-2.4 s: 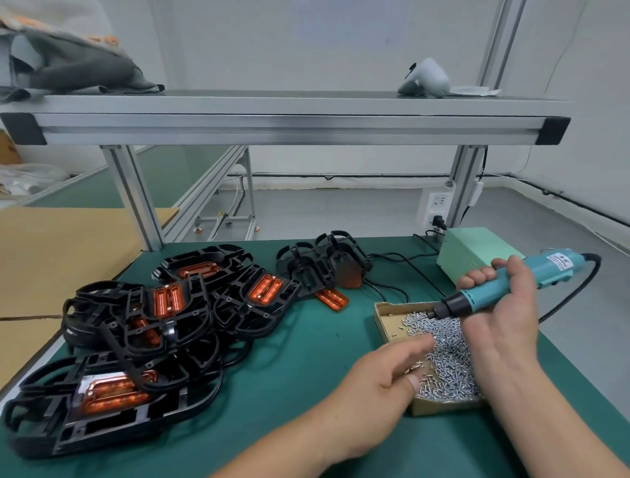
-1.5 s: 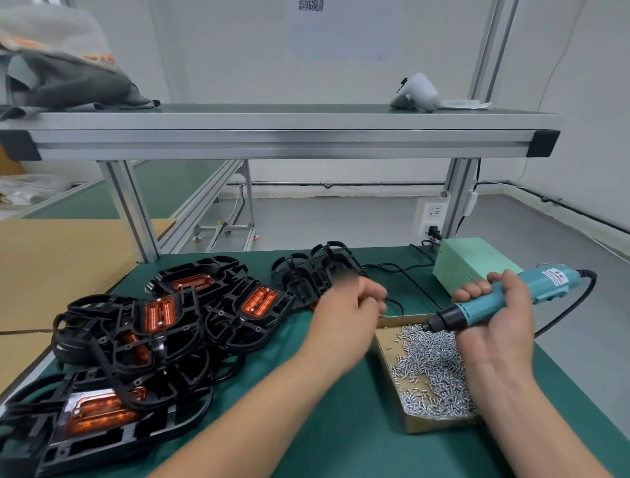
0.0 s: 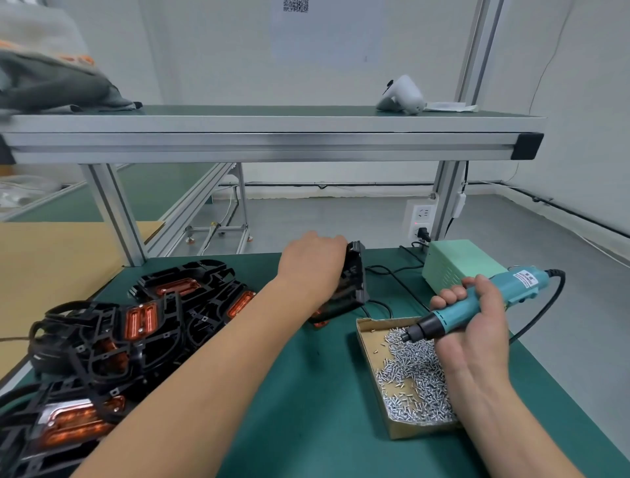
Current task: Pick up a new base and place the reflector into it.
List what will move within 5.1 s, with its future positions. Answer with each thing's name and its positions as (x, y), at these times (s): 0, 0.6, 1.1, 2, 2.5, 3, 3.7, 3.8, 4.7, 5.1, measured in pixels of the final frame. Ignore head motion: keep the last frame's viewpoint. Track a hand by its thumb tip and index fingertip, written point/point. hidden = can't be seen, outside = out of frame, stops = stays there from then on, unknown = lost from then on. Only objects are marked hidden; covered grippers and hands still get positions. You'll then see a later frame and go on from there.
teal electric screwdriver: (479, 304) (474, 302) (465, 304) (463, 304) stops
black plastic base: (337, 284) (317, 460) outside outside stops
orange reflector: (319, 323) (319, 323) (319, 323) (319, 323) (320, 351) (320, 380) (318, 385) (317, 385) (332, 376) (332, 419)
left hand: (322, 257)/(330, 251) (337, 395)/(340, 376) (315, 414)/(331, 400) (310, 366)/(325, 353) (308, 328)/(320, 326) (301, 381)/(331, 388) (308, 384)/(308, 374) (307, 381)/(310, 375) (325, 385)/(332, 365) (323, 416)/(332, 402)
right hand: (469, 275)/(465, 283) (460, 275)/(459, 282) (451, 277)/(449, 284) (451, 278)/(448, 284) (449, 278)/(447, 284) (447, 279)/(445, 283) stops

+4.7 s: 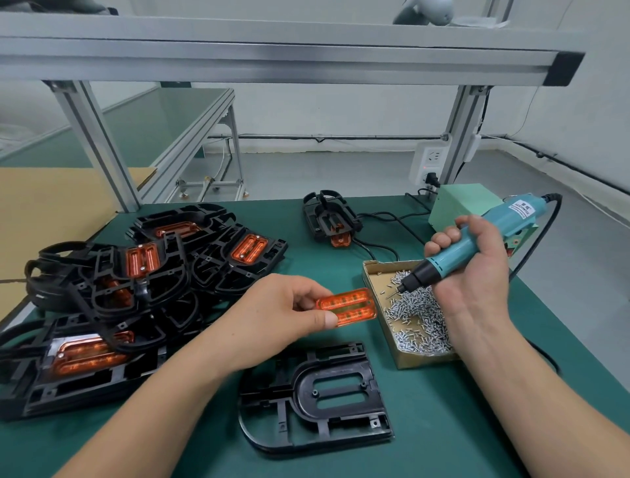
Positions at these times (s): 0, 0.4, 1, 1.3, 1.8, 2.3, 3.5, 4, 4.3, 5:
black plastic base: (316, 400) (316, 400) (316, 400) (316, 400) (316, 400) (316, 400) (316, 400) (316, 400) (316, 400) (327, 419)
orange reflector: (345, 307) (346, 346) (341, 374) (341, 393) (349, 389) (350, 389) (356, 389) (356, 389) (355, 390) (349, 400)
left hand: (336, 319)/(342, 300) (335, 347)/(343, 334) (330, 372)/(324, 353) (317, 365)/(313, 364) (356, 393)/(352, 369) (353, 390)/(356, 373) (360, 384)/(366, 367) (360, 384)/(366, 371) (362, 388)/(370, 369) (364, 384)/(352, 353)

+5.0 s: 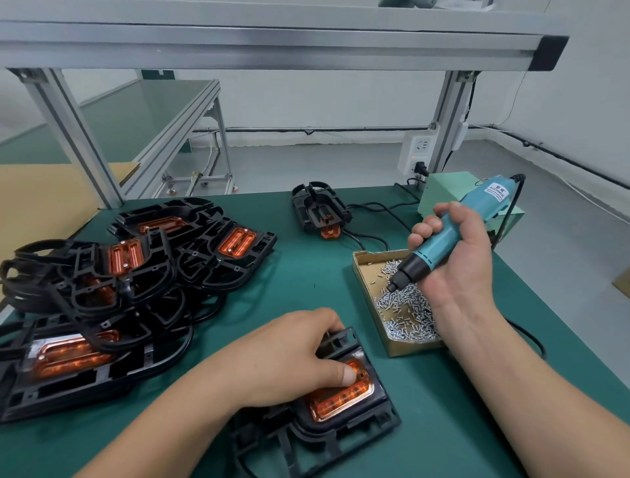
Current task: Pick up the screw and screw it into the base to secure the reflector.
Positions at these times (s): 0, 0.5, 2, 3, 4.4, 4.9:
teal electric screwdriver: (453, 233) (401, 254) (364, 276) (457, 229) (528, 228) (524, 230)
black plastic base: (315, 410) (305, 390) (292, 370) (303, 381) (312, 388) (312, 388)
orange reflector: (340, 390) (326, 364) (315, 348) (326, 368) stops
left hand: (355, 373)/(343, 343) (344, 349)/(334, 328) (312, 347)/(313, 331) (324, 352)/(334, 311) (461, 321)/(448, 309) (437, 301)/(449, 302)
right hand: (441, 206)/(437, 212) (375, 232)/(374, 235) (333, 289)/(344, 279) (454, 196)/(440, 210) (530, 198)/(519, 209) (523, 201)/(517, 210)

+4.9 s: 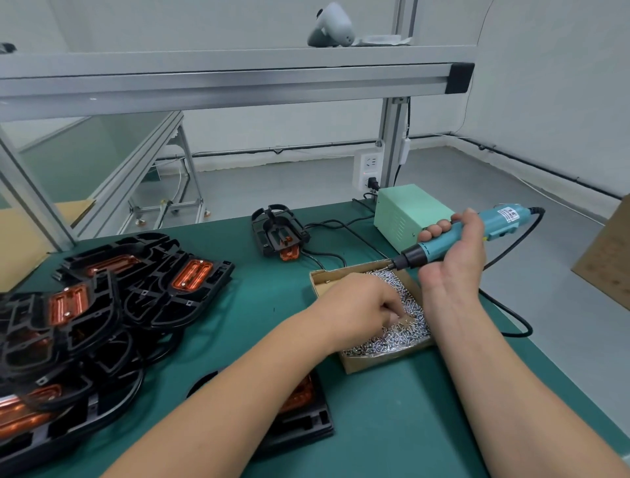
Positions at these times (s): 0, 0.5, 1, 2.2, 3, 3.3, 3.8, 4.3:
teal electric screwdriver: (461, 237) (457, 236) (456, 235) (387, 251) (375, 258) (371, 261) (365, 263) (365, 260)
left hand: (390, 313)/(401, 313) (378, 309)/(391, 313) (378, 301)/(386, 306) (267, 347)/(275, 332) (290, 358)/(301, 344) (295, 366)/(298, 346) stops
right hand: (456, 210)/(452, 219) (450, 210)/(447, 219) (446, 211)/(445, 219) (375, 224)/(368, 230) (380, 219)/(358, 234) (373, 223)/(352, 238) (365, 225)/(346, 241) (358, 226)/(344, 240)

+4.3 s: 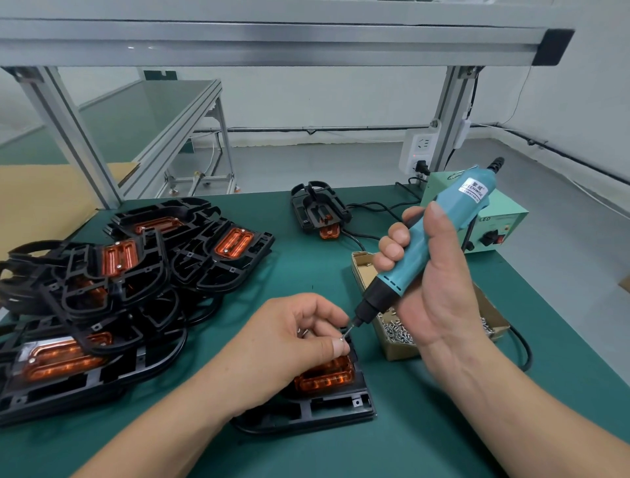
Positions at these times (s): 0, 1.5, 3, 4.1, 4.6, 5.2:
teal electric screwdriver: (427, 242) (427, 247) (414, 252) stops
small silver screw: (344, 337) (348, 343) (350, 352) (348, 359) stops
left hand: (342, 347)/(343, 325) (280, 298)/(306, 290) (278, 299)/(296, 310) (331, 354)/(294, 338) stops
right hand: (423, 205)/(404, 219) (416, 211)/(404, 224) (397, 222)/(392, 232) (392, 225)/(387, 233) (393, 223)/(388, 232) (388, 225)/(385, 234)

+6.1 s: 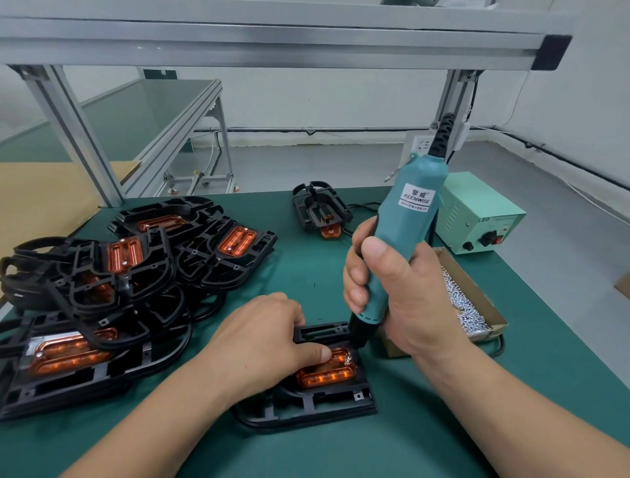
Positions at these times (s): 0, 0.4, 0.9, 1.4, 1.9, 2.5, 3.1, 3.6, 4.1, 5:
teal electric screwdriver: (396, 248) (370, 250) (373, 255) (391, 256) (391, 252) (426, 243) (430, 244) (437, 242) (431, 242) (426, 244)
small silver screw: hidden hidden hidden hidden hidden (301, 303) (321, 314) (340, 324) (338, 324) (330, 326)
left hand: (334, 349)/(296, 335) (334, 350)/(295, 335) (333, 350)/(293, 335) (333, 351)/(296, 332) (333, 352)/(298, 333) (291, 300)/(315, 301) (312, 303)/(313, 306) (323, 326)/(331, 315) (327, 329)/(335, 318) (308, 300)/(320, 286)
right hand: (359, 241)/(356, 242) (332, 250)/(333, 260) (331, 268)/(330, 265) (350, 273)/(338, 261) (355, 251)/(345, 254) (419, 207)/(405, 219) (422, 209)/(412, 220) (442, 201)/(420, 215) (435, 202)/(414, 216) (432, 203)/(406, 218)

